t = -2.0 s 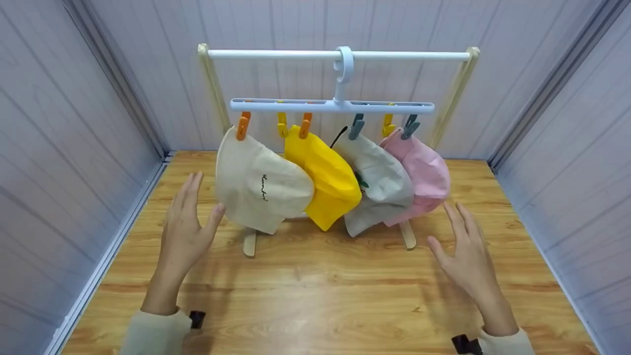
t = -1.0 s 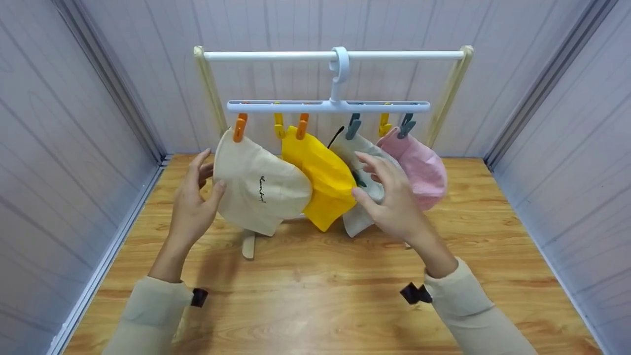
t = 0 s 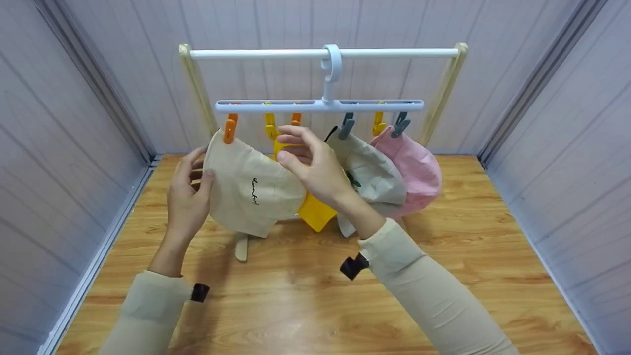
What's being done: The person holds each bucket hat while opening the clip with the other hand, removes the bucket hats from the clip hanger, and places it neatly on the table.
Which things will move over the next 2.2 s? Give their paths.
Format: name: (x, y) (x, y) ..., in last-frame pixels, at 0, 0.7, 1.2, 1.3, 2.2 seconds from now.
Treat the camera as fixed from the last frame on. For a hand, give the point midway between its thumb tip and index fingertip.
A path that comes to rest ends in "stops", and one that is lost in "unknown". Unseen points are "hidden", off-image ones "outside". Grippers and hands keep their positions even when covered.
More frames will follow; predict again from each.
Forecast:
right hand: (275, 140) (239, 137) (228, 124) (228, 123) (224, 119)

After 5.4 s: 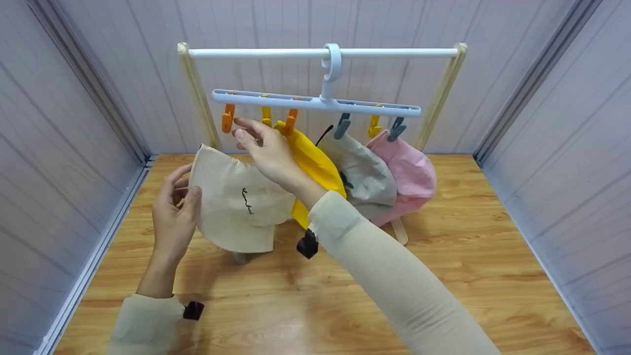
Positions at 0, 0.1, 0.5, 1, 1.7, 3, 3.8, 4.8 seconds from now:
cream bucket hat with black lettering: (240, 200) (240, 200) (238, 203) (236, 203) (234, 207) (229, 211) (211, 220) (197, 241)
left hand: (192, 174) (192, 175) (189, 176) (186, 175) (181, 178) (173, 186) (144, 210) (133, 242)
right hand: (233, 123) (236, 126) (257, 136) (288, 165) (297, 197) (282, 215) (264, 207) (237, 223)

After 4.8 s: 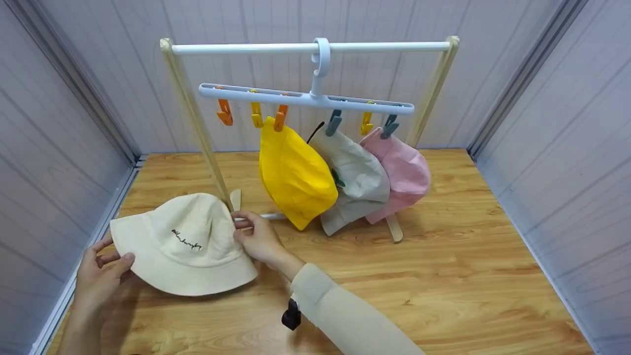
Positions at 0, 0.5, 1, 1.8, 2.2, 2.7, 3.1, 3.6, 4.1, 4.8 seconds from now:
cream bucket hat with black lettering: (186, 244) (181, 254) (177, 264) (179, 265) (172, 269) stops
left hand: (122, 245) (115, 254) (113, 264) (109, 275) (103, 271) (117, 233) (168, 205) (210, 181) (241, 156) (259, 138)
right hand: (229, 223) (221, 236) (216, 246) (214, 242) (225, 236) (275, 205) (311, 178) (330, 158) (327, 147) (327, 146)

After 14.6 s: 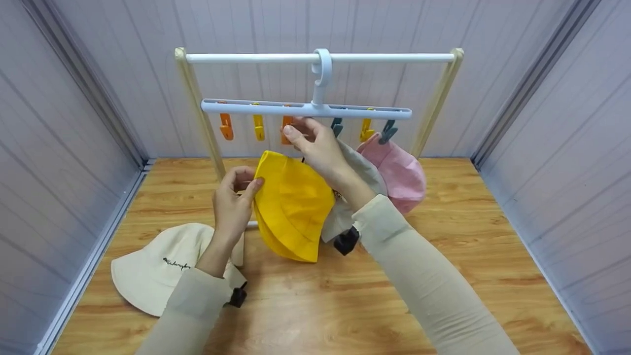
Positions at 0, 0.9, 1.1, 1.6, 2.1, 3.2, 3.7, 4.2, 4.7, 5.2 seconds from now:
yellow bucket hat: (293, 206) (290, 207) (289, 207) (287, 208) (289, 209) (286, 208) (284, 206) (282, 208) (279, 212) (275, 216)
left hand: (256, 175) (249, 178) (248, 178) (244, 182) (244, 186) (238, 187) (236, 187) (232, 188) (226, 197) (217, 208)
right hand: (283, 120) (285, 122) (288, 127) (305, 146) (324, 171) (327, 205) (322, 220) (319, 226) (323, 225) (323, 222)

